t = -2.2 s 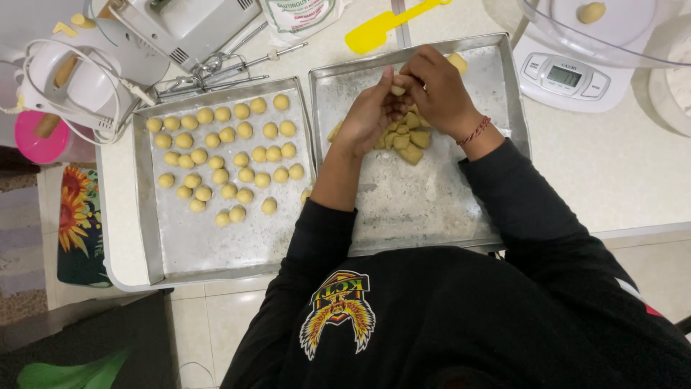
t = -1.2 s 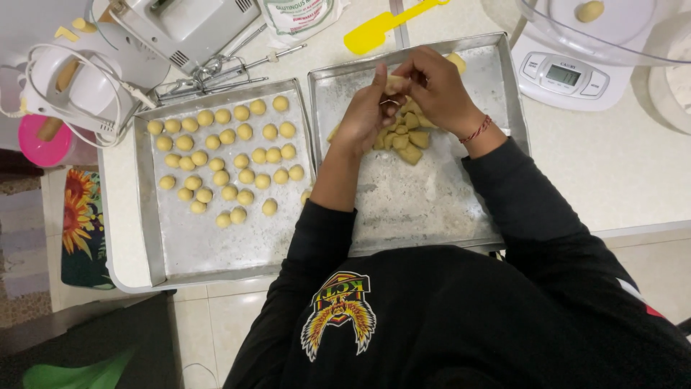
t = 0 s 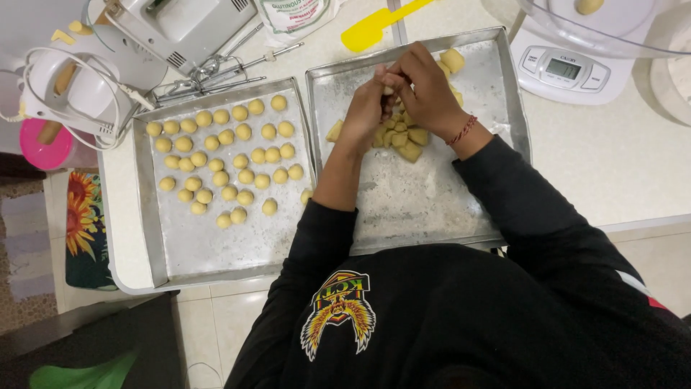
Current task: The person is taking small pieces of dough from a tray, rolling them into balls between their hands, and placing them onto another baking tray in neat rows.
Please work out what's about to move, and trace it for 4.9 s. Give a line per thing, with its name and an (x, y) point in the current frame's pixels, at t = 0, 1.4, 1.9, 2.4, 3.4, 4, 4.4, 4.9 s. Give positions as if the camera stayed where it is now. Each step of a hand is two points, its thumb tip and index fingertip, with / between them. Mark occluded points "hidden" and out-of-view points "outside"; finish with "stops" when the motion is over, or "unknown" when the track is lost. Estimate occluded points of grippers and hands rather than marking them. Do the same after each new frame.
small yellow dough piece: (389, 88) (395, 83) (391, 90) (390, 90) (389, 78) (396, 74) (398, 79) (395, 72)
left hand: (381, 65)/(400, 90) (377, 63)/(406, 94) (381, 66)/(403, 85) (385, 66)/(405, 68) (364, 65)/(406, 63) (389, 70)/(395, 68) (397, 76)/(397, 69) (385, 69)/(390, 69)
right hand: (389, 73)/(398, 80) (397, 65)/(403, 80) (391, 72)/(393, 79) (387, 77)/(393, 76) (399, 64)/(390, 72) (407, 61)/(409, 80) (401, 62)/(401, 83) (392, 78)/(413, 80)

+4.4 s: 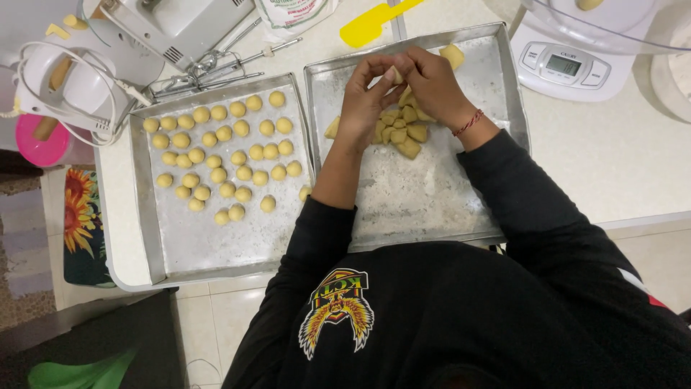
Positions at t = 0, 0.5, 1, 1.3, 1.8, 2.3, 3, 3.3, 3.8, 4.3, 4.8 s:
left hand: (395, 71)/(395, 64) (383, 64)/(388, 64) (389, 71)/(392, 71) (393, 80)/(392, 64) (380, 66)/(392, 73) (389, 76)/(390, 77) (386, 64)/(406, 86) (390, 70)/(402, 79) (385, 61)/(406, 82) (398, 76)/(395, 74) (398, 75)/(395, 66)
right hand: (399, 57)/(400, 78) (390, 73)/(412, 75) (385, 87)/(407, 85) (394, 92)/(399, 87) (387, 86)/(410, 80) (386, 95)/(405, 89) (406, 62)/(411, 82) (395, 65)/(409, 79) (397, 63)/(410, 78) (399, 57)/(416, 82) (405, 55)/(411, 79)

